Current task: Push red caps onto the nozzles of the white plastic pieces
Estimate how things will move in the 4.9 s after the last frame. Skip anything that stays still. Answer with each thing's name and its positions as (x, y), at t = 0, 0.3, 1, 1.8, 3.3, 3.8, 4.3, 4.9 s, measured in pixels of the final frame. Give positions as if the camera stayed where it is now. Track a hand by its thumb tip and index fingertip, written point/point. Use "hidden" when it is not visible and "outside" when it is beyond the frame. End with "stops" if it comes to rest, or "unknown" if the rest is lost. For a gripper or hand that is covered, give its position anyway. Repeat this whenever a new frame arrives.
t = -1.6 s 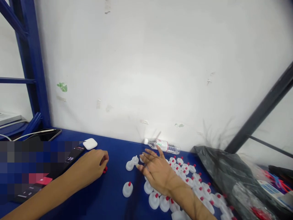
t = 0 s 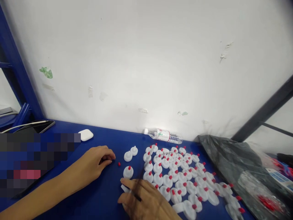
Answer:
white plastic nozzle piece: (126, 191) (126, 199) (135, 180) (134, 190) (137, 182) stops
small red cap: hidden hidden hidden (102, 163) hidden hidden hidden (119, 155)
left hand: (108, 158)/(112, 161) (114, 157)/(122, 160) (122, 175)/(133, 171) (116, 185)/(123, 197) unknown
right hand: (117, 204)/(117, 201) (123, 204)/(119, 200) (138, 186)/(133, 182) (135, 197)/(129, 177) unknown

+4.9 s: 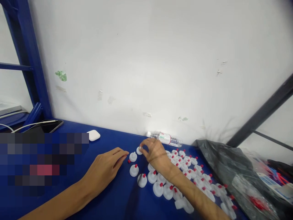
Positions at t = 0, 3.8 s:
right hand: (146, 144)/(140, 148) (141, 200)/(130, 194)

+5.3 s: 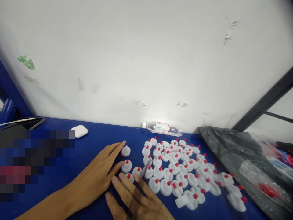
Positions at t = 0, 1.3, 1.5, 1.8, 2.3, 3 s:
white plastic nozzle piece: (126, 151) (124, 162) (124, 163) (128, 167) (133, 182) (132, 187)
right hand: (112, 208)/(103, 197) (113, 209)/(118, 182) (113, 205)/(117, 186) (130, 187)/(128, 181) (134, 183)/(131, 174) (138, 191)/(131, 180)

